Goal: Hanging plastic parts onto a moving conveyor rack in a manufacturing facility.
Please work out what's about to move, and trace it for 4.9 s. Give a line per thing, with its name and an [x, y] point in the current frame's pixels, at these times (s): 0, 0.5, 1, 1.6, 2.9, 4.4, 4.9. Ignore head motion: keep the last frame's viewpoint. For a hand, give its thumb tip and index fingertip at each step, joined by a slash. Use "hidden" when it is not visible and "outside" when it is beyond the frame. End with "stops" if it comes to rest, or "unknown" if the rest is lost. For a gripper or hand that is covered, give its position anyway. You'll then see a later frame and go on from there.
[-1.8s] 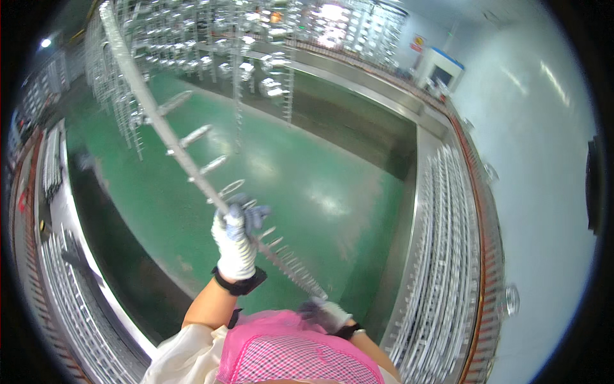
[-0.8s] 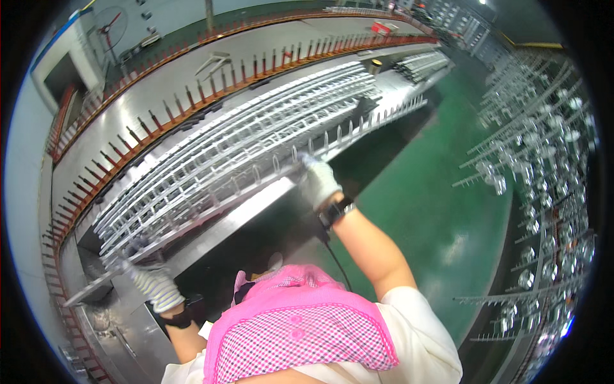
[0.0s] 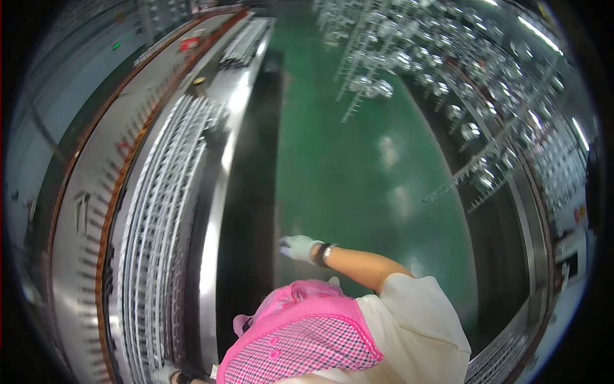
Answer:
long metal rack with loop hooks: hidden [369, 55] [369, 55] [382, 41] [444, 218] [471, 310] [484, 299]
shiny silver cylindrical part: [381, 89] [381, 89] [381, 89] [384, 85] [399, 349] hidden hidden
shiny silver cylindrical part: hidden [395, 60] [395, 60] [402, 55] [498, 274] outside outside
shiny silver cylindrical part: hidden [413, 31] [413, 31] [418, 30] [531, 193] hidden hidden
left hand: [174, 344]/[167, 342] [249, 150]/[241, 150] [370, 41]/[366, 38] [396, 33]/[397, 33] [503, 201]/[506, 210] unknown
right hand: [282, 249]/[281, 242] [396, 254]/[396, 255] [396, 230]/[397, 234] [370, 214]/[369, 222] [401, 320]/[396, 330] unknown

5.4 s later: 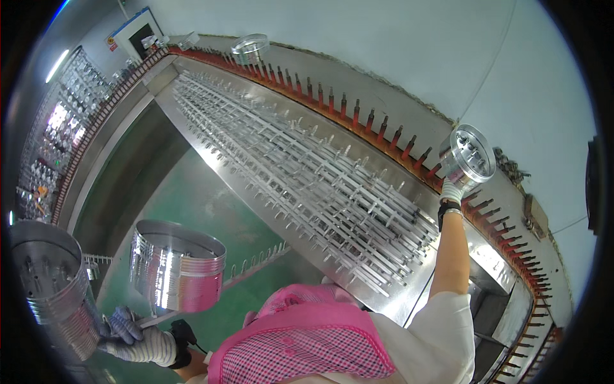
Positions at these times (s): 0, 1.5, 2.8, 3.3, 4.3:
long metal rack with loop hooks: [139, 324] [186, 340] [189, 356] [166, 301] [164, 323]
shiny silver cylindrical part: [468, 156] [196, 46] stops
shiny silver cylindrical part: [178, 267] [497, 257] [326, 65] stops
shiny silver cylindrical part: [53, 286] [148, 374] outside [119, 376] outside
shiny silver cylindrical part: hidden hidden hidden [52, 86] [190, 281]
left hand: [103, 341]/[106, 328] [160, 348]/[170, 337] [168, 374]/[174, 352] [181, 318]/[189, 308] [184, 347]/[171, 317]
right hand: [452, 170]/[458, 163] [487, 254]/[489, 252] [458, 234]/[461, 230] [187, 344]/[187, 328] [225, 307]/[220, 313]

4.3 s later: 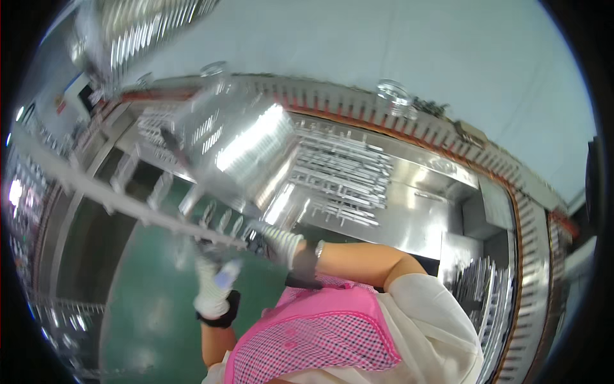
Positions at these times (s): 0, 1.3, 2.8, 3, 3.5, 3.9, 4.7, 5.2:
long metal rack with loop hooks: [197, 232] [294, 213] [185, 284] [197, 285] [263, 281] [268, 239] [258, 222] [267, 221]
shiny silver cylindrical part: [251, 230] [511, 168] [472, 118] stops
shiny silver cylindrical part: [235, 144] [416, 119] [283, 218] [289, 211] [413, 153] [479, 191] [537, 190] hidden
shiny silver cylindrical part: [144, 27] [233, 84] [180, 163] [178, 149] [271, 162] [245, 123] [213, 151] [249, 127]
left hand: [221, 258]/[204, 227] [283, 184]/[257, 187] [197, 283]/[182, 262] [185, 277]/[178, 240] [262, 266]/[231, 235] [264, 213]/[228, 199] [233, 199]/[217, 195] [260, 202]/[244, 197]
right hand: [249, 223]/[245, 236] [496, 165]/[491, 167] [264, 273]/[253, 255] [255, 252]/[244, 261] [397, 156]/[381, 162] [465, 191]/[465, 194] [527, 175]/[528, 178] [480, 163]/[481, 160]

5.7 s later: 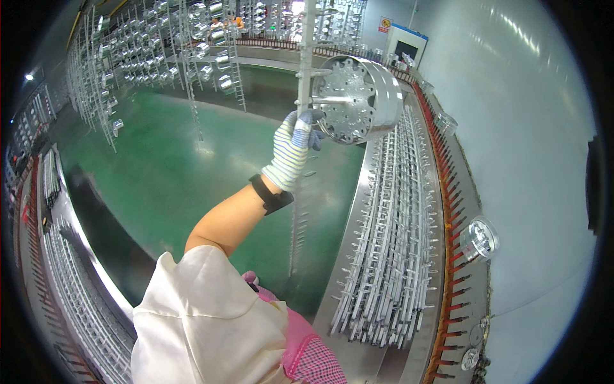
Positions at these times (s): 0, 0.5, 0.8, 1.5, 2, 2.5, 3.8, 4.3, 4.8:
long metal rack with loop hooks: [301, 125] [298, 114] [292, 116] [305, 152] [335, 161] [336, 150] [330, 162] [281, 167] [193, 156]
shiny silver cylindrical part: [357, 100] [357, 99] [377, 112] [408, 159] outside hidden hidden hidden [368, 149]
left hand: [307, 113]/[318, 117] [299, 108]/[311, 109] [317, 125]/[321, 111] [298, 148]/[319, 141] [336, 145]/[348, 157] [355, 142]/[360, 141] [371, 158]/[358, 146] [299, 153]/[300, 147] [188, 134]/[197, 131]
right hand: outside [419, 383]/[423, 383] [411, 302]/[415, 297] [314, 116]/[303, 111] [414, 378]/[414, 374] unknown

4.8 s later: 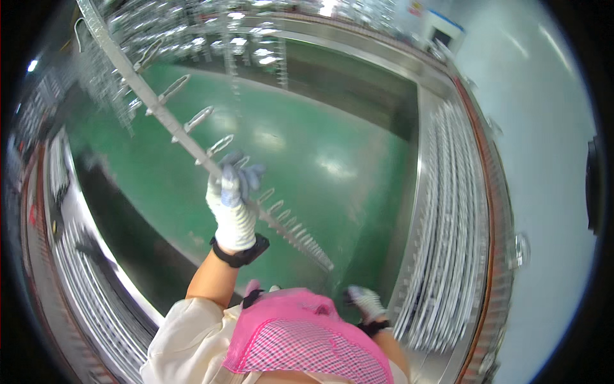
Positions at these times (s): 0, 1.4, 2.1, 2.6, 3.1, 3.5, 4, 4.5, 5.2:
long metal rack with loop hooks: [225, 178] [256, 373] [152, 324] [152, 324] hidden hidden hidden hidden hidden
long metal rack with loop hooks: hidden hidden [121, 66] [121, 66] [121, 66] [122, 52] [149, 36] [187, 56] [326, 49]
shiny silver cylindrical part: hidden hidden [141, 91] [141, 91] [141, 91] [146, 90] [168, 80] [214, 103] [376, 149]
shiny silver cylindrical part: hidden hidden [134, 66] [134, 66] [134, 66] [140, 68] [166, 58] [215, 84] [375, 123]
shiny silver cylindrical part: hidden hidden hidden [128, 35] [128, 35] [132, 37] [157, 23] [207, 35] [357, 30]
shiny silver cylindrical part: hidden hidden hidden [123, 8] [123, 8] [126, 6] outside outside hidden
left hand: [229, 169]/[239, 154] outside outside [102, 180]/[99, 184] [120, 50]/[116, 50] [121, 44]/[122, 45] [145, 29]/[148, 29] [181, 40]/[189, 42] [326, 16]/[328, 22]
right hand: [351, 288]/[347, 290] [148, 313]/[151, 314] [222, 156]/[224, 156] [214, 128]/[217, 131] [207, 112]/[210, 114] [193, 123]/[198, 128] [188, 125]/[192, 133] [218, 167]/[221, 177] [341, 179]/[346, 186]

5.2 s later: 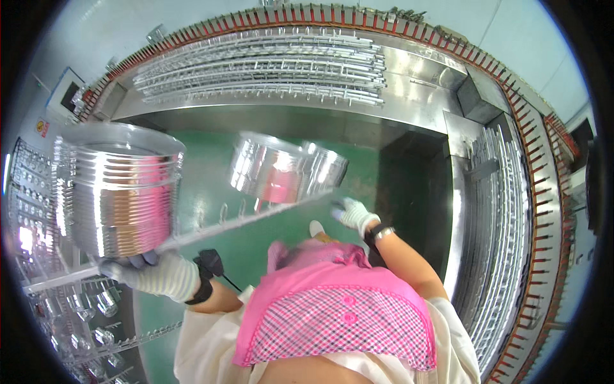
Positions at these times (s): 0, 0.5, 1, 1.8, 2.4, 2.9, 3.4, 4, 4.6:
long metal rack with loop hooks: [153, 250] [186, 153] [213, 113] [232, 83] [209, 79] [215, 64] [241, 51] [246, 41] [244, 52]
shiny silver cylindrical part: [324, 168] [322, 104] [364, 23] outside outside stops
shiny silver cylindrical part: [268, 168] [283, 95] [275, 87] [287, 72] [297, 58] [282, 85] [419, 42] [493, 62] [461, 45]
shiny silver cylindrical part: [120, 189] [137, 82] [182, 16] [228, 4] [240, 5] outside outside outside outside
left hand: [105, 263]/[115, 255] [132, 108]/[131, 101] [203, 17]/[188, 26] outside/[211, 6] [236, 7]/[216, 11] [236, 1]/[238, 6] outside/[266, 0] outside outside
right hand: [333, 209]/[333, 201] [309, 112]/[306, 122] [353, 39]/[359, 40] [383, 24]/[387, 18] [329, 84]/[323, 81] [288, 66]/[286, 84] [411, 38]/[405, 36] [477, 57]/[476, 61] [448, 51]/[454, 51]

